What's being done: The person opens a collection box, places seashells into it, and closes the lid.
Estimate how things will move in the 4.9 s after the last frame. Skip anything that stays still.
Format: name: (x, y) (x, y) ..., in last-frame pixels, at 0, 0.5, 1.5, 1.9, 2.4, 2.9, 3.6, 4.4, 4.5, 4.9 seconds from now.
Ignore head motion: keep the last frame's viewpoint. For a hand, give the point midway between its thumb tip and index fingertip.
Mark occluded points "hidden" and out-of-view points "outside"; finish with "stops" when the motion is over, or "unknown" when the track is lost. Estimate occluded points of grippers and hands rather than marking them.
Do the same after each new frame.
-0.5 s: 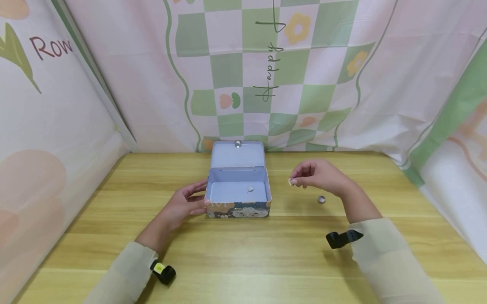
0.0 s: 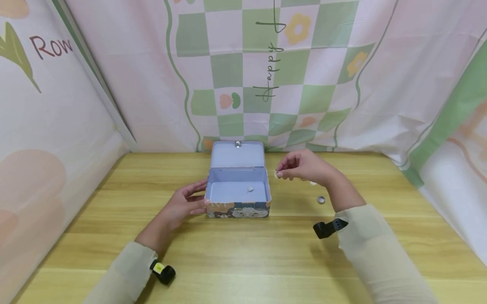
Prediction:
small white seashell: (277, 175) (261, 169) (236, 172) (227, 174) (228, 186) stops
right hand: (288, 173) (272, 169) (247, 171) (238, 173) (238, 173) (241, 175) (244, 185) (259, 193) (261, 194) (267, 196)

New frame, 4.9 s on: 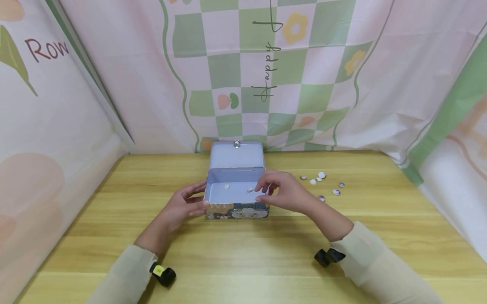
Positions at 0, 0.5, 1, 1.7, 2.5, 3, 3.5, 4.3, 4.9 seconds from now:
round purple-gray seashell: (322, 198) (322, 198) (322, 198) (322, 198) (322, 198) (322, 198) (322, 198) (318, 197) (310, 190)
right hand: (266, 196) (280, 195) (293, 197) (314, 200) (334, 196) (332, 196) (330, 199) (327, 198) (319, 190)

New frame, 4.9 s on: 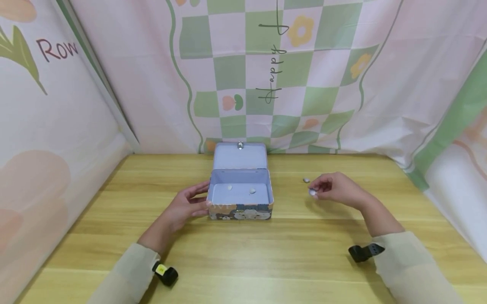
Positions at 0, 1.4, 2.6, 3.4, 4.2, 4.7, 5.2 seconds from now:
round purple-gray seashell: (313, 193) (281, 174) (251, 171) (239, 177) (245, 194) stops
right hand: (322, 193) (289, 175) (259, 173) (250, 176) (259, 173) (269, 177) (286, 179)

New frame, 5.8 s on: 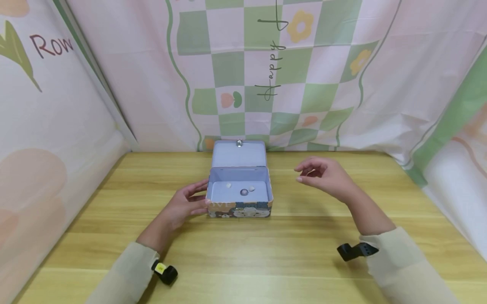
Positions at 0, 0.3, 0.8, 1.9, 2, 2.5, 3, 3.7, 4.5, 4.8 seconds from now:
gray and white seashell: hidden hidden (339, 193) (339, 193) (339, 193) (339, 193) (339, 193) (336, 194) (325, 190) (320, 186)
right hand: (307, 175) (318, 176) (334, 177) (352, 191) (352, 191) (350, 194) (348, 193) (346, 194) (334, 188) (330, 185)

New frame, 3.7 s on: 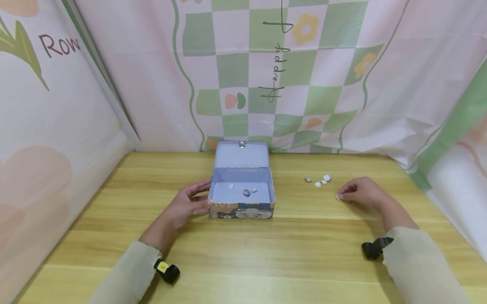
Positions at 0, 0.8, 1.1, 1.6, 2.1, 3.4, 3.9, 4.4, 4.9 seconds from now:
gray and white seashell: (339, 197) (327, 192) (323, 189) (314, 184) (300, 179) (267, 164) (253, 164) (247, 169) (238, 196)
right hand: (348, 196) (336, 191) (332, 188) (323, 184) (309, 178) (276, 164) (262, 164) (257, 169) (254, 170)

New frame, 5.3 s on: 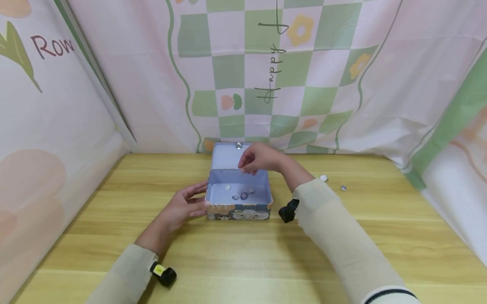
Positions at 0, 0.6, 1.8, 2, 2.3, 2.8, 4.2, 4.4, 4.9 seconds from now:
right hand: (252, 170) (261, 173) (295, 177) (302, 177) (313, 175) (329, 175) (350, 187) stops

